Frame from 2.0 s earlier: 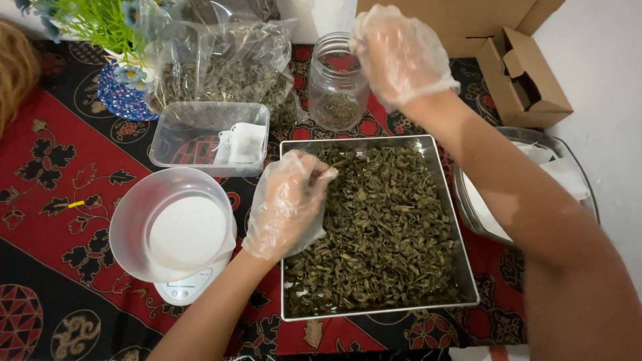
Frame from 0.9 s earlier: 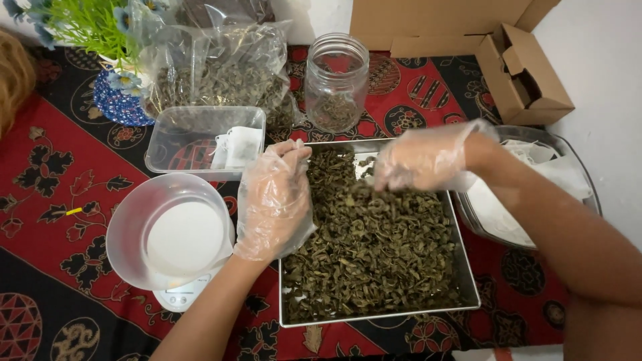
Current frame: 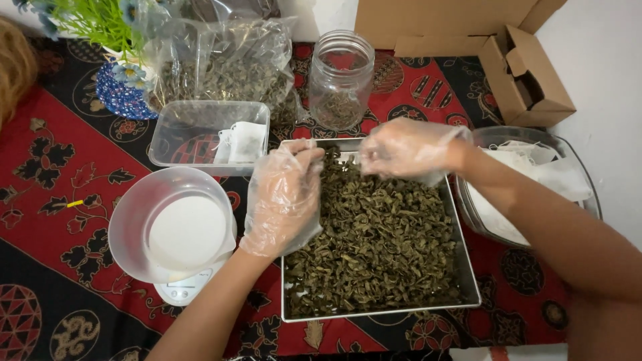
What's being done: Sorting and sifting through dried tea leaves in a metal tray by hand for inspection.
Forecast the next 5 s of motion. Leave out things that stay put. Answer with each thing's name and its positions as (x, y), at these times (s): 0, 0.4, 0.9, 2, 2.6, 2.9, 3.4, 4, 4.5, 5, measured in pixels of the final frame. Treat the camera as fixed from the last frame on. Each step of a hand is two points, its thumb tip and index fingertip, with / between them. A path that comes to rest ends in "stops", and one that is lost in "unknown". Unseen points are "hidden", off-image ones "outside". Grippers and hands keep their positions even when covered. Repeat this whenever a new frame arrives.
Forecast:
left hand: (316, 156)/(324, 156) (357, 184)/(353, 181) (341, 175)/(343, 184) (293, 143)/(301, 140) (314, 150)/(320, 157) (336, 163)/(337, 167) (344, 175)/(334, 183) (307, 152)/(313, 151) (284, 141)/(294, 135) (341, 166)/(335, 173)
right hand: (362, 167)/(368, 169) (379, 179)/(370, 181) (382, 168)/(369, 167) (343, 137)/(344, 148) (353, 157)/(350, 162) (357, 161)/(352, 166) (352, 168)/(350, 172) (373, 32)/(373, 57) (335, 185)/(338, 185) (354, 162)/(352, 163)

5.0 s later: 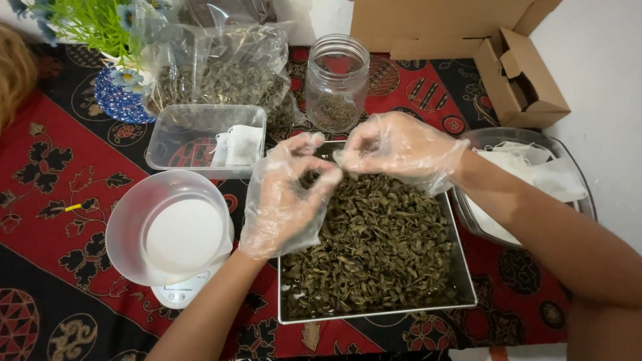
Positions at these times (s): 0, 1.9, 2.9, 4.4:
left hand: (335, 168)/(329, 175) (337, 201)/(336, 188) (330, 202)/(335, 191) (330, 197)/(335, 187)
right hand: (348, 164)/(346, 165) (395, 178)/(400, 183) (389, 180)/(384, 186) (408, 215)/(396, 185)

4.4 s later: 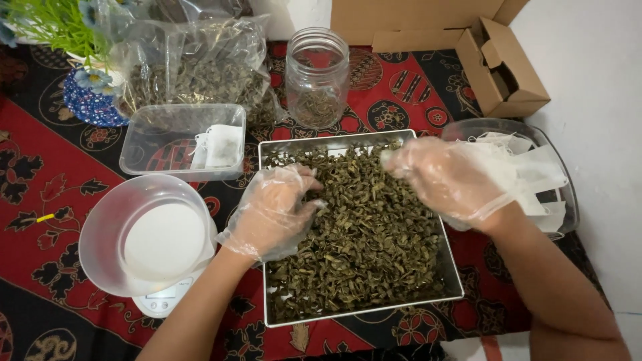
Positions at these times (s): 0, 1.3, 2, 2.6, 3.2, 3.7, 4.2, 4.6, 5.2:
dried green tea leaves: (353, 233) (355, 225) (355, 225) (352, 226) (353, 226) (352, 231) (359, 222) stops
left hand: (312, 196)/(316, 186) (314, 206)/(334, 180) (313, 194)/(333, 175) (323, 188)/(337, 176) (327, 189)/(338, 163) (329, 188)/(338, 161) (326, 189)/(338, 164) (331, 196)/(345, 172) (345, 209)/(350, 179)
right hand: (391, 211)/(379, 181) (385, 213)/(363, 184) (404, 187)/(368, 174) (374, 198)/(359, 201) (400, 196)/(386, 195) (375, 247)/(351, 219) (382, 219)/(362, 202) (383, 207)/(364, 191) (389, 183)/(404, 185)

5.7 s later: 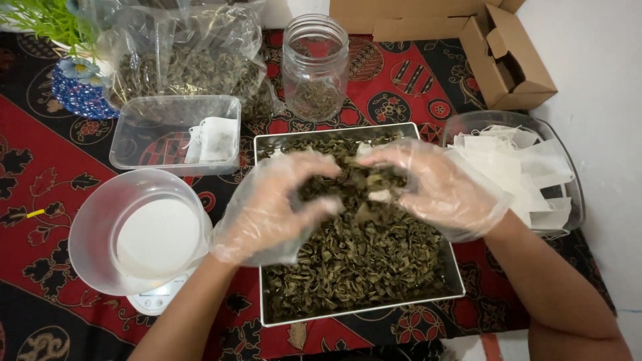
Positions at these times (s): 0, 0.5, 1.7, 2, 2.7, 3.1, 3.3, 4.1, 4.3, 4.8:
left hand: (351, 240)/(347, 186) (333, 248)/(335, 185) (336, 257)/(340, 180) (334, 246)/(338, 185) (333, 238)/(336, 182) (310, 210)/(331, 184) (307, 205)/(331, 176) (330, 189)/(335, 161) (334, 193)/(338, 168) (338, 206)/(345, 194)
right hand: (372, 195)/(359, 167) (400, 187)/(375, 172) (409, 185)/(388, 179) (395, 198)/(378, 196) (384, 251)/(378, 236) (377, 216)/(374, 212) (376, 188)/(370, 181) (368, 237)/(365, 234) (371, 223)/(350, 220) (383, 202)/(366, 197)

